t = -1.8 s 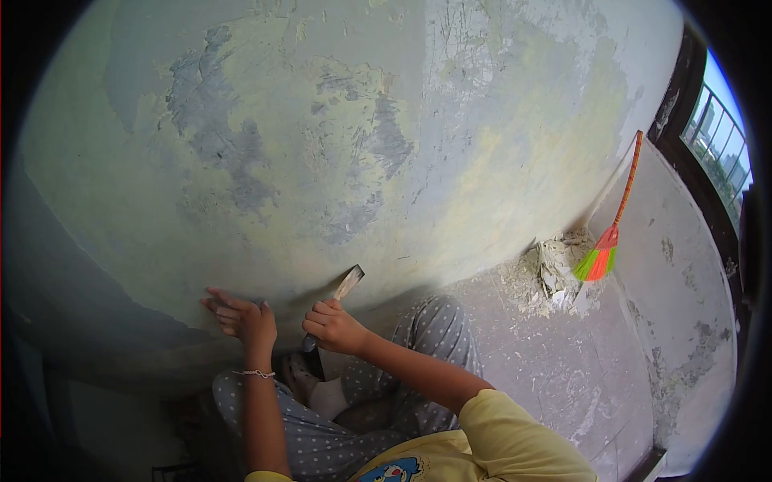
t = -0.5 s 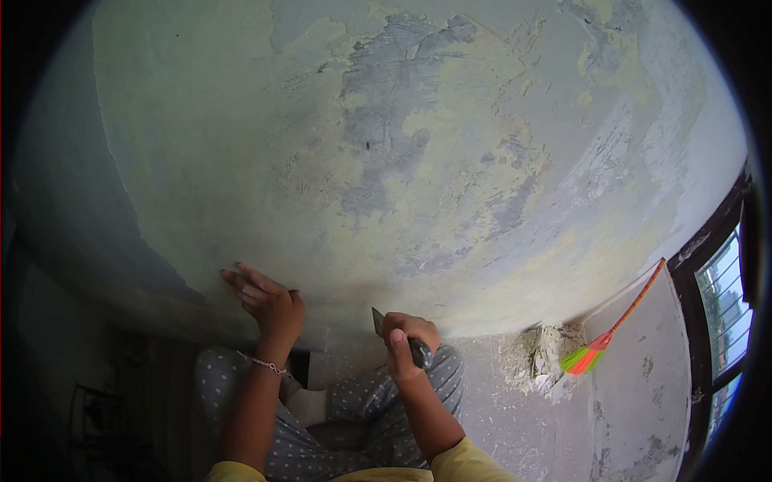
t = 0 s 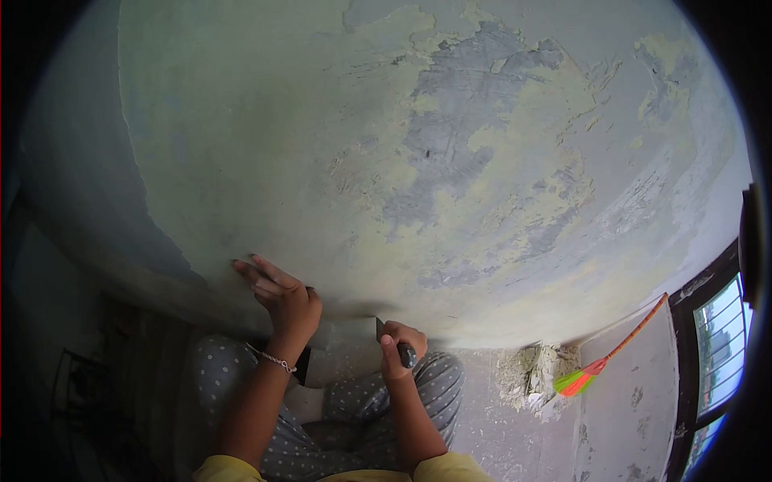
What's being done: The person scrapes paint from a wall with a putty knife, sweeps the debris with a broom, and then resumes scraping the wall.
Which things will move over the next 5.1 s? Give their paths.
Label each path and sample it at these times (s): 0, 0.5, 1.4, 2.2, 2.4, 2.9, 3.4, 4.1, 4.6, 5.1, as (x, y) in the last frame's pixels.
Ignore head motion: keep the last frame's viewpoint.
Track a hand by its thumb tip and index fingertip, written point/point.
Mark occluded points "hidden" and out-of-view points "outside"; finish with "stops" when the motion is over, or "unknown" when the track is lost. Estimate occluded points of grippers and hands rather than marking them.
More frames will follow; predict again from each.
putty knife with dark handle: (393, 341) (416, 334) (403, 353) (415, 377) (419, 383) (371, 348) (361, 346) (359, 345) (409, 345) (457, 344)
right hand: (389, 330)/(399, 344) (419, 321)/(423, 339) (416, 339)/(409, 353) (424, 367)/(424, 362) (431, 378)/(433, 366) (389, 344)/(382, 334) (372, 343)/(372, 336) (369, 338)/(370, 334) (415, 338)/(417, 337) (474, 336)/(471, 333)

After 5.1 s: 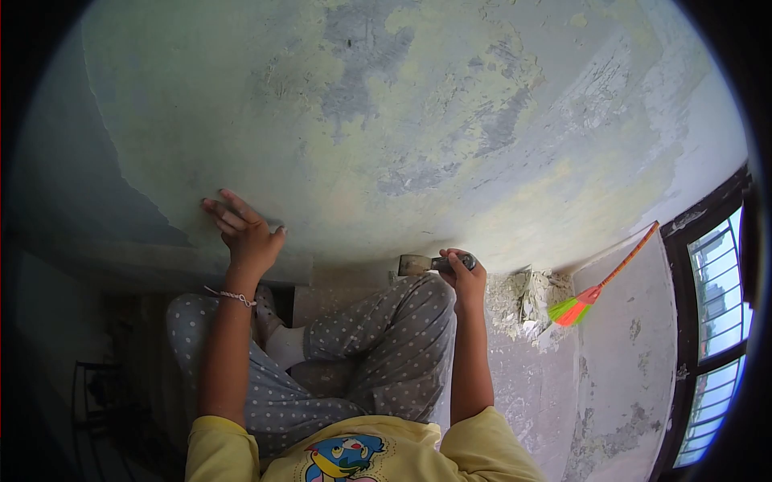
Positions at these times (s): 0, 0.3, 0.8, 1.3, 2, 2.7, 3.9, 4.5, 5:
putty knife with dark handle: (435, 264) (460, 261) (422, 277) (431, 273) (418, 274) (469, 285) (297, 305) (289, 311) (265, 345)
orange and green broom: (600, 287) (600, 287) (600, 287) (600, 287) (600, 287) (600, 287) (602, 287) (643, 299) (573, 369)
left hand: (277, 225)/(219, 193) (281, 240)/(260, 193) (276, 259)/(276, 221) (303, 223)/(265, 205) (295, 226)/(263, 204) (442, 299)/(459, 271) (314, 310)/(301, 294) (294, 321)/(287, 309) (269, 350)/(261, 341)
right hand: (452, 254)/(449, 252) (480, 257)/(476, 253) (436, 269)/(436, 267) (443, 266)/(445, 266) (431, 265)/(431, 266) (467, 291)/(471, 282) (575, 293)/(581, 293) (615, 324)/(620, 326) (623, 329)/(616, 320)

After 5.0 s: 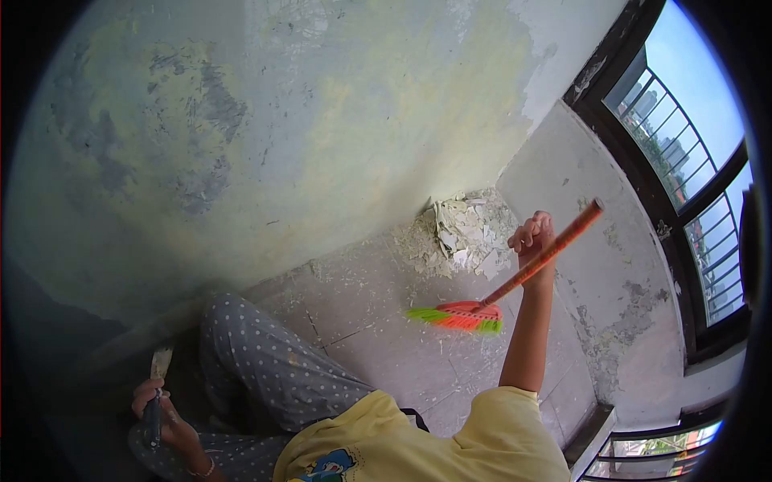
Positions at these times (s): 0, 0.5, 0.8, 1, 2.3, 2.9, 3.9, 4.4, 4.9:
putty knife with dark handle: (156, 393) (204, 415) (175, 406) (151, 406) (155, 382) (162, 380) (183, 377) (151, 359) (129, 354)
orange and green broom: (497, 295) (351, 448) (366, 419) (372, 381) (302, 315) (380, 296) (447, 283) (361, 284) (338, 256)
left hand: (159, 396)/(152, 391) (223, 414)/(206, 413) (183, 403)/(171, 399) (153, 405)/(147, 398) (154, 380)/(150, 373) (164, 375)/(158, 369) (189, 371)/(183, 367) (151, 360)/(147, 350) (134, 355)/(128, 346)
right hand: (546, 220)/(532, 214) (423, 464)/(374, 465) (378, 436)/(370, 428) (377, 363)/(393, 367) (364, 281)/(362, 310) (378, 259)/(396, 285) (457, 237)/(467, 263) (422, 211)/(418, 251) (399, 185)/(392, 217)

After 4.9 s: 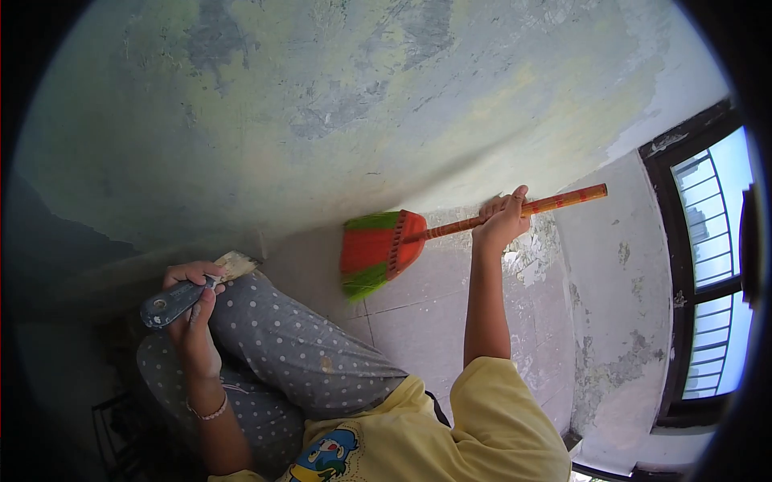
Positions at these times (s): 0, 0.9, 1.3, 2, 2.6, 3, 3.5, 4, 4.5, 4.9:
putty knife with dark handle: (200, 287) (221, 270) (216, 276) (225, 286) (254, 280) (238, 287) (257, 288) (267, 287) (273, 292) (452, 306)
orange and green broom: (452, 228) (450, 238) (548, 245) (530, 237) (506, 240) (543, 238) (517, 278) (546, 255) (584, 343) (578, 341)
left hand: (208, 290)/(200, 276) (231, 274)/(226, 261) (228, 279)/(221, 265) (235, 289)/(227, 275) (259, 283)/(253, 270) (242, 291)/(238, 277) (261, 291)/(258, 277) (267, 289)/(264, 275) (258, 298)/(257, 275) (447, 314)/(446, 292)
right hand: (527, 185)/(510, 209) (563, 233)/(540, 244) (613, 238)/(587, 253) (563, 198)/(561, 226) (583, 221)/(565, 242) (591, 201)/(584, 230) (614, 221)/(601, 244) (600, 217)/(604, 245) (675, 295)/(659, 322) (640, 327)/(627, 349)

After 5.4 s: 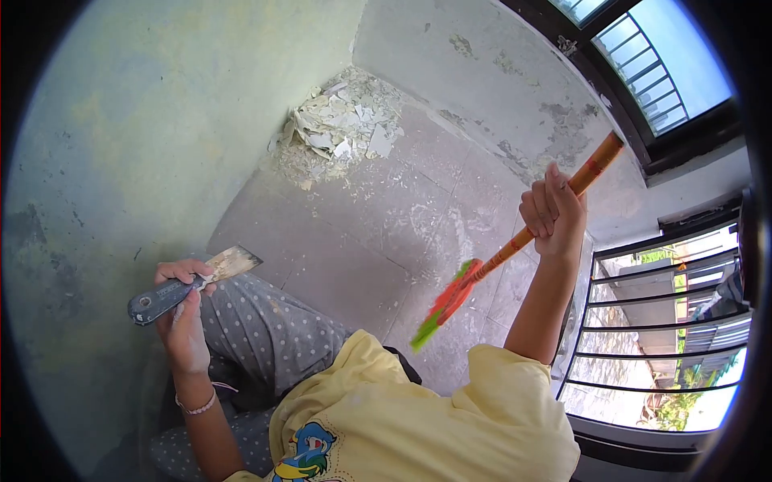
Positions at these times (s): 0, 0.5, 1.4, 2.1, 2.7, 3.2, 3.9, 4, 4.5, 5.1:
putty knife with dark handle: (195, 282) (255, 238) (259, 256) (260, 257) (259, 259) (255, 259) (258, 261) (254, 262) stops
orange and green broom: (502, 254) (469, 237) (500, 245) (526, 191) (488, 165) (482, 124) (404, 156) (396, 154) (431, 94) (337, 145)
left hand: (191, 291)/(188, 278) (256, 242)/(251, 231) (262, 260)/(256, 252) (267, 264)/(262, 255) (267, 266)/(262, 258) stops
right hand: (556, 162)/(562, 209) (518, 212)/(505, 241) (552, 225)/(533, 246) (585, 173)/(582, 191) (537, 132)/(540, 143) (563, 116)/(563, 130) (454, 76)/(456, 98) (452, 77)/(454, 98) (548, 55)/(539, 90) (384, 43)/(401, 71)

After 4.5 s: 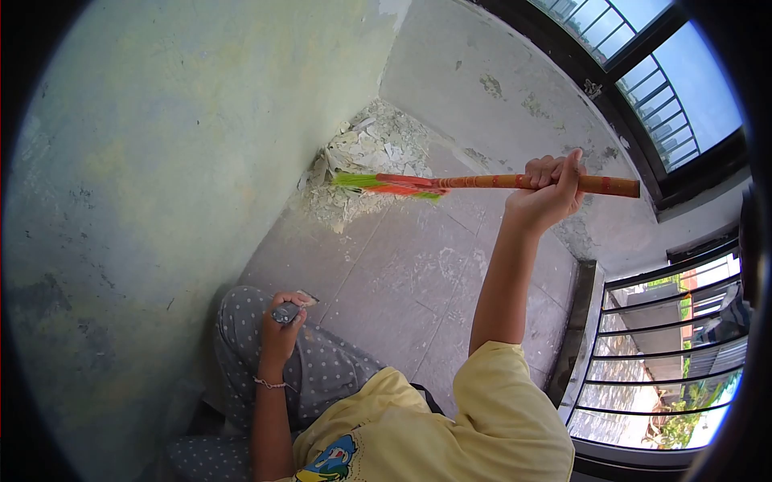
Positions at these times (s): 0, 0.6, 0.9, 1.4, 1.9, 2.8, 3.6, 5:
putty knife with dark handle: (294, 307) (293, 309) (293, 309) (294, 304) (291, 304) (288, 304) (288, 306) (288, 399)
orange and green broom: (467, 182) (386, 241) (377, 230) (362, 170) (329, 205) (321, 271) (441, 225) (426, 216)
left hand: (303, 311)/(299, 305) (303, 313)/(300, 307) (302, 313)/(299, 305) (303, 317)/(296, 306) (304, 315)/(295, 305) (307, 312)/(298, 305) (300, 318)/(297, 304) (317, 388)/(264, 380)
right hand: (577, 151)/(563, 185) (431, 141)/(444, 171) (434, 127)/(447, 170) (378, 114)/(390, 152) (289, 226)/(319, 221) (285, 369)/(290, 358) (551, 161)/(551, 201) (317, 445)/(280, 409)

